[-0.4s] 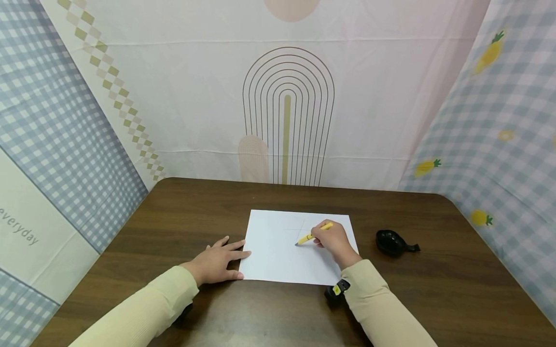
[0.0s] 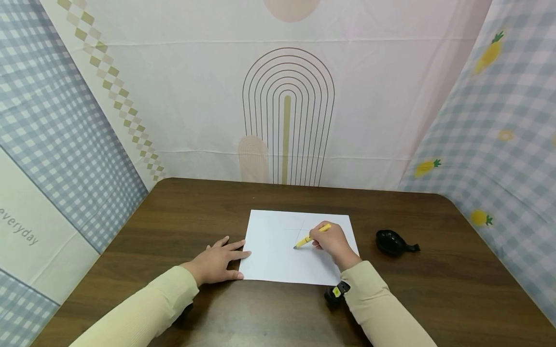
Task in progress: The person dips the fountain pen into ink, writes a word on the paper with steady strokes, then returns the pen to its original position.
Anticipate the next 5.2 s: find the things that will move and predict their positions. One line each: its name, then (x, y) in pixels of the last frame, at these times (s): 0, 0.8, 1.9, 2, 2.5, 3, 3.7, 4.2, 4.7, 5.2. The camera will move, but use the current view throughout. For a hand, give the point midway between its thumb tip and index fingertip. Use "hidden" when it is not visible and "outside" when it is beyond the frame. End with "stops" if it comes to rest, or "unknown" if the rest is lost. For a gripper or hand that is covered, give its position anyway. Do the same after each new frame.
yellow fountain pen: (311, 237) (307, 242) (305, 244) (305, 243) (313, 236) (319, 230) (320, 226) stops
right hand: (314, 235) (311, 239) (309, 241) (309, 240) (316, 233) (322, 228) (322, 223) stops

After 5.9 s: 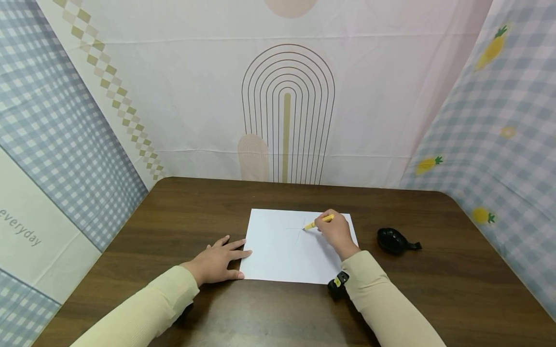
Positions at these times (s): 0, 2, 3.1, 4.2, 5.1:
yellow fountain pen: (318, 223) (328, 232) (335, 238) (344, 243) (348, 246)
right hand: (320, 221) (331, 231) (338, 237) (346, 243) (351, 246)

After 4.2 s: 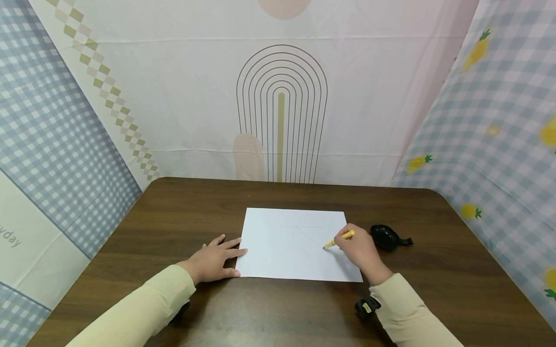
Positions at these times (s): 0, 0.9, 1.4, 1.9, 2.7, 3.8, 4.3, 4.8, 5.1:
yellow fountain pen: (338, 240) (342, 243) (343, 243) (349, 239) (360, 233) (385, 224) (395, 224) (405, 225) (410, 227)
right hand: (340, 240) (345, 243) (345, 243) (350, 238) (359, 232) (382, 221) (393, 219) (403, 220) (408, 222)

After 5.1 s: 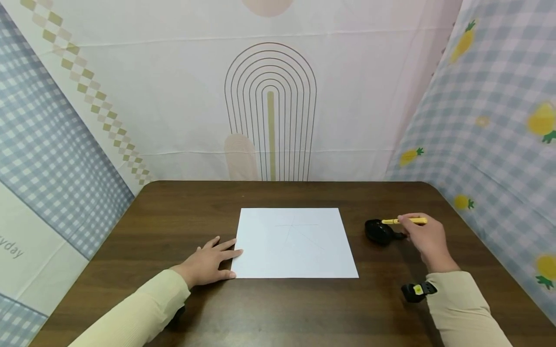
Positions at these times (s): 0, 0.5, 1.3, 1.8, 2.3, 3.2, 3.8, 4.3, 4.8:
yellow fountain pen: (403, 221) (409, 222) (414, 226) (413, 229) (411, 232) (409, 234) (411, 237) stops
right hand: (401, 217) (410, 218) (416, 223) (416, 228) (415, 232) (412, 235) (414, 238) (414, 239) (411, 242)

